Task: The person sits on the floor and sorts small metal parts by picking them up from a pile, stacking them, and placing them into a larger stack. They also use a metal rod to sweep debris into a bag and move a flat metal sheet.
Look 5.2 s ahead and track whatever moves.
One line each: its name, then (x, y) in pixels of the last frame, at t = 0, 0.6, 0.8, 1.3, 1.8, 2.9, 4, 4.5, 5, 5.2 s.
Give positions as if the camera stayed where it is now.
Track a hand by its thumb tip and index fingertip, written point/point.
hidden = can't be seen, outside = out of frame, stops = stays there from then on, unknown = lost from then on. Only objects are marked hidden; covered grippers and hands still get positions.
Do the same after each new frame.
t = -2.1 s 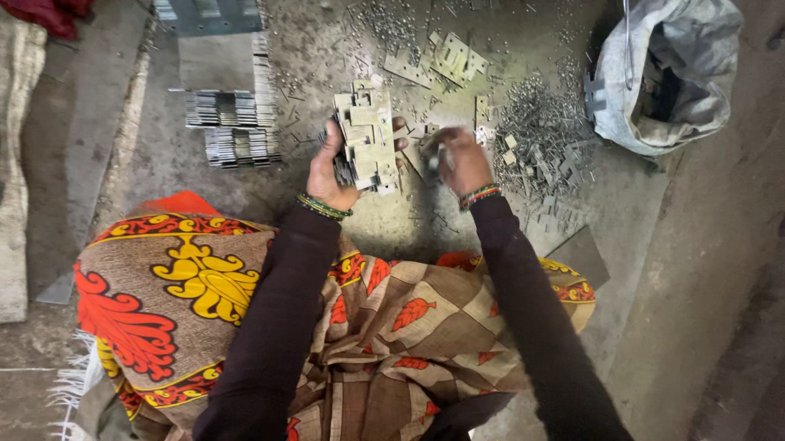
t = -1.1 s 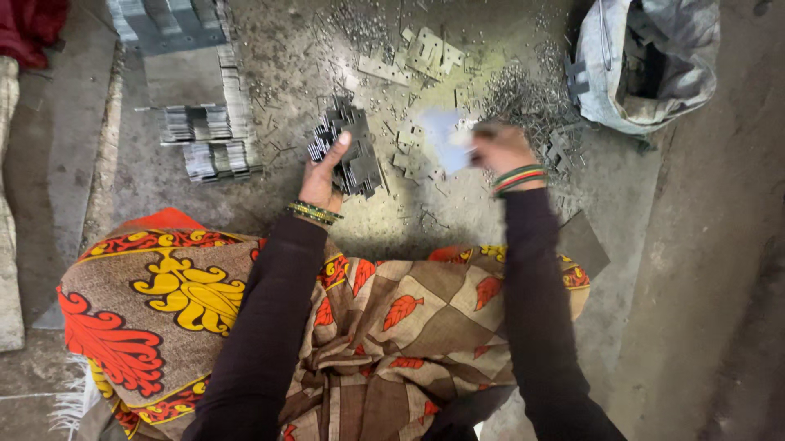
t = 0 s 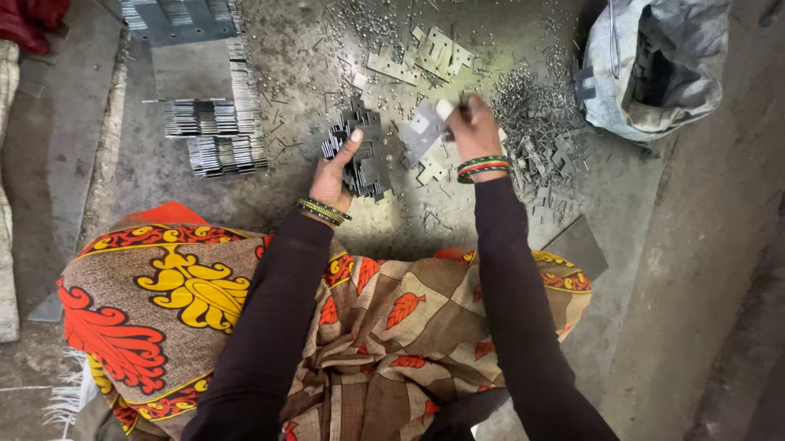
bundle of metal hinge plates: (359, 152) (367, 158) (360, 149) (355, 137) (355, 142) (373, 143) (367, 143) (364, 124) (366, 122) (361, 131)
dark metal hinge plate: hidden hidden hidden outside outside outside outside outside (441, 88) (452, 99)
shiny metal hinge plate: (435, 162) (441, 138) (414, 149) hidden hidden hidden hidden hidden hidden hidden
pale metal hinge plate: (392, 66) (392, 66) (392, 66) (397, 91) hidden hidden hidden hidden hidden hidden
pale metal hinge plate: (444, 53) (444, 53) (444, 53) (444, 53) (444, 53) (414, 34) (371, 114) hidden hidden hidden
left hand: (355, 137)/(362, 130) (341, 136)/(373, 130) (338, 134)/(361, 123) (305, 129)/(358, 112) (318, 131)/(354, 119) (332, 130)/(370, 123) (321, 136)/(362, 121) (323, 123)/(369, 106) (328, 123)/(359, 105) (314, 122)/(357, 103)
right hand: (446, 112)/(447, 107) (440, 159)/(450, 150) (428, 136)/(424, 127) (429, 120)/(430, 98) (407, 124)/(413, 100) (418, 51)/(410, 23) (422, 116)/(410, 109) outside (448, 108)/(446, 67) (455, 119)/(457, 84)

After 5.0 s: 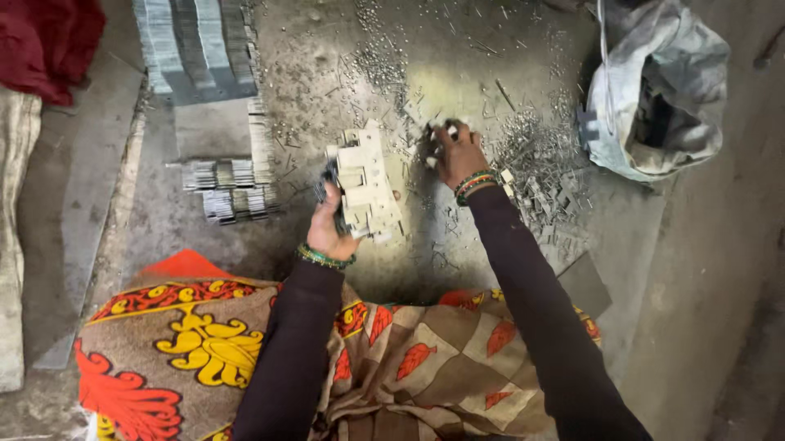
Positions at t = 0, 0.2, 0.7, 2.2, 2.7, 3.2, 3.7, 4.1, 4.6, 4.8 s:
bundle of metal hinge plates: (364, 184) (359, 192) (360, 193) (315, 208) (279, 231) (290, 240) (280, 220) (290, 208) (305, 219) (303, 235)
dark metal hinge plate: (437, 141) (447, 150) (416, 157) hidden (397, 245) (414, 217) (416, 161) (425, 100) hidden hidden
left hand: (327, 187)/(358, 165) (314, 186)/(355, 166) (315, 185)/(356, 165) (264, 222)/(300, 181) (227, 253)/(260, 210) (237, 257)/(267, 213) (227, 240)/(264, 192) (240, 225)/(271, 181) (286, 222)/(300, 195) (261, 230)/(307, 203)
right hand: (443, 159)/(441, 122) (450, 169)/(451, 137) (431, 163)/(438, 143) (341, 256)/(350, 245) (429, 223)/(415, 232) (423, 227)/(424, 219) (419, 175)/(420, 168) (436, 115)/(441, 113) (346, 241)/(358, 223) (300, 276)/(331, 218)

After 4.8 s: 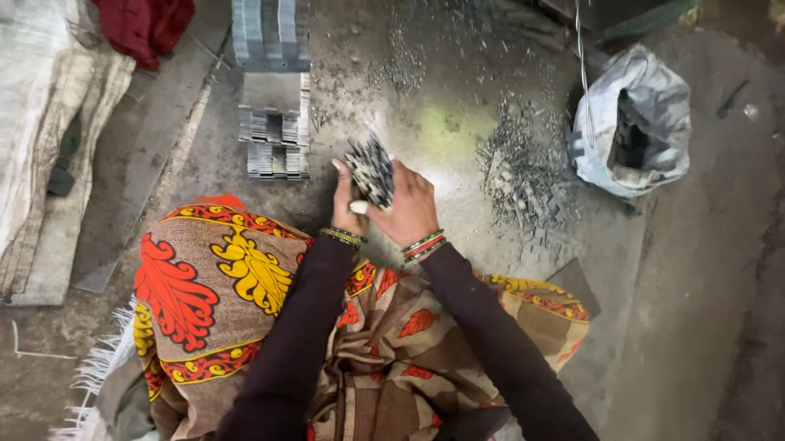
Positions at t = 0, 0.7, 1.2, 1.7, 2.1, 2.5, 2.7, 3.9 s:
bundle of metal hinge plates: (369, 172) (388, 154) (402, 162) (406, 167) (408, 165) (413, 149) (411, 138) (256, 45)
left hand: (336, 163)/(372, 151) (377, 187)/(368, 111) (390, 187)/(387, 127) (388, 190)/(395, 138) (395, 182)/(396, 135) (399, 181)/(394, 125) (396, 173)/(390, 116) (214, 8)/(237, 1)
right hand: (364, 203)/(396, 153) (398, 181)/(408, 134) (396, 190)/(433, 151) (398, 189)/(434, 152) (395, 186)/(431, 151) (412, 177)/(434, 127) (411, 168)/(434, 114) (252, 60)/outside

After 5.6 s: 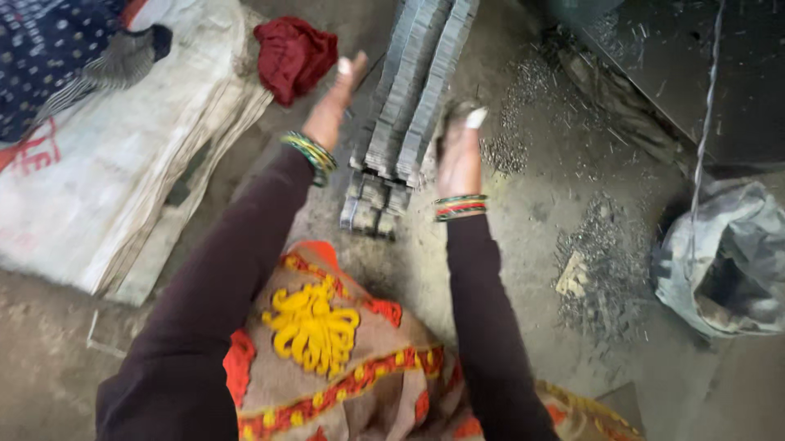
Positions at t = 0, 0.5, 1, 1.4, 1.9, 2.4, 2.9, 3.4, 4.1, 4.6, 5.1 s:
flat rectangular metal sheet: (619, 404) (619, 404) (619, 404) (619, 404) (619, 404) outside (590, 418) (592, 438) (472, 222) (405, 206) (446, 202)
notched metal scraper piece: hidden hidden hidden hidden hidden hidden hidden hidden (559, 282) (535, 249) (633, 316)

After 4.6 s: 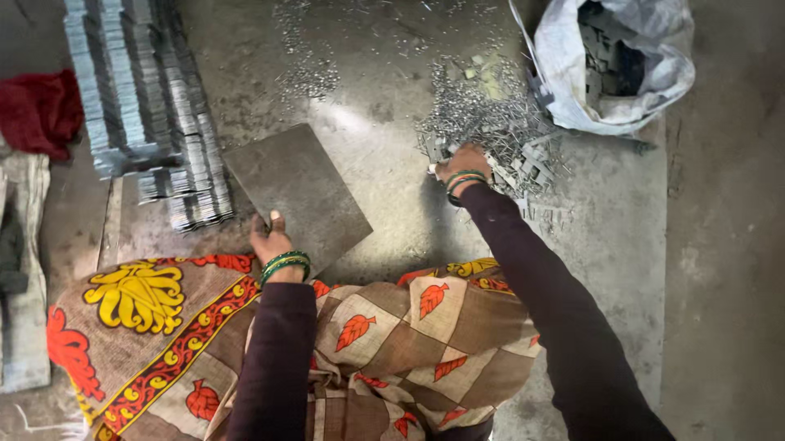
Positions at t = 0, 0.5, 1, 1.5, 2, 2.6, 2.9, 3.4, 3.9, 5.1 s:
flat rectangular metal sheet: (298, 200) (331, 176) (436, 158) (426, 175) (425, 169) (403, 187) (431, 151) (652, 96) (411, 130) (323, 196)
notched metal scraper piece: (439, 165) (557, 171) (541, 171) (479, 174) (504, 142) (539, 173) (583, 234) (577, 300) (530, 187) (546, 117)
pile of metal scraps: (488, 129) (488, 129) (504, 163) (465, 151) (454, 162) (419, 174) (451, 139) (655, 103) (651, 81) (651, 81)
left hand: (276, 215)/(262, 211) (315, 177)/(292, 168) (421, 155)/(397, 140) (407, 171)/(398, 166) (405, 170)/(396, 168) (379, 186)/(378, 194) (413, 143)/(404, 148) (582, 46)/(570, 28) (406, 130)/(368, 109) (301, 204)/(291, 223)
right hand: (441, 162)/(467, 149) (568, 185)/(572, 164) (552, 186)/(554, 172) (494, 177)/(492, 163) (518, 146)/(511, 131) (545, 193)/(551, 176) (588, 255)/(593, 241) (575, 308)/(579, 294) (546, 202)/(538, 189) (546, 138)/(551, 131)

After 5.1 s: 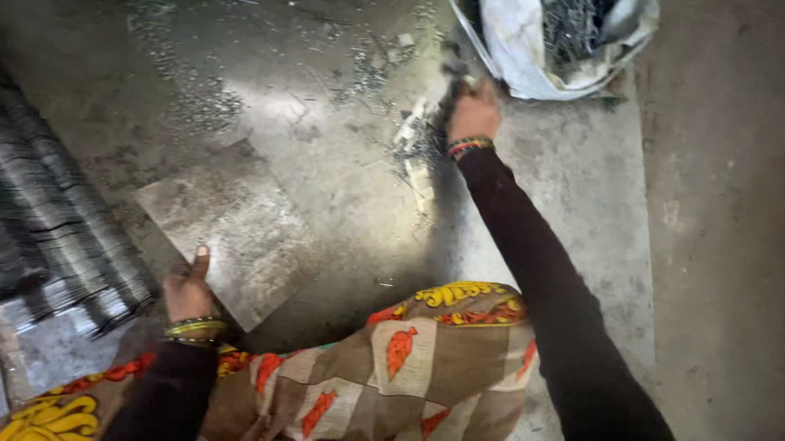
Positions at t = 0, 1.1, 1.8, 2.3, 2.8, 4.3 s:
flat rectangular metal sheet: (229, 233) (213, 226) (169, 223) outside outside (223, 203)
notched metal scraper piece: (459, 83) outside (246, 73) (245, 95) (243, 116) (420, 201)
left hand: (201, 253)/(198, 275) (179, 250)/(184, 246) (147, 254)/(163, 246) outside outside (199, 220)/(181, 216)
right hand: (463, 107)/(468, 98) (295, 8)/(299, 15) (274, 70)/(243, 82) (190, 171)/(189, 162) (244, 119)/(246, 113) (441, 204)/(425, 195)

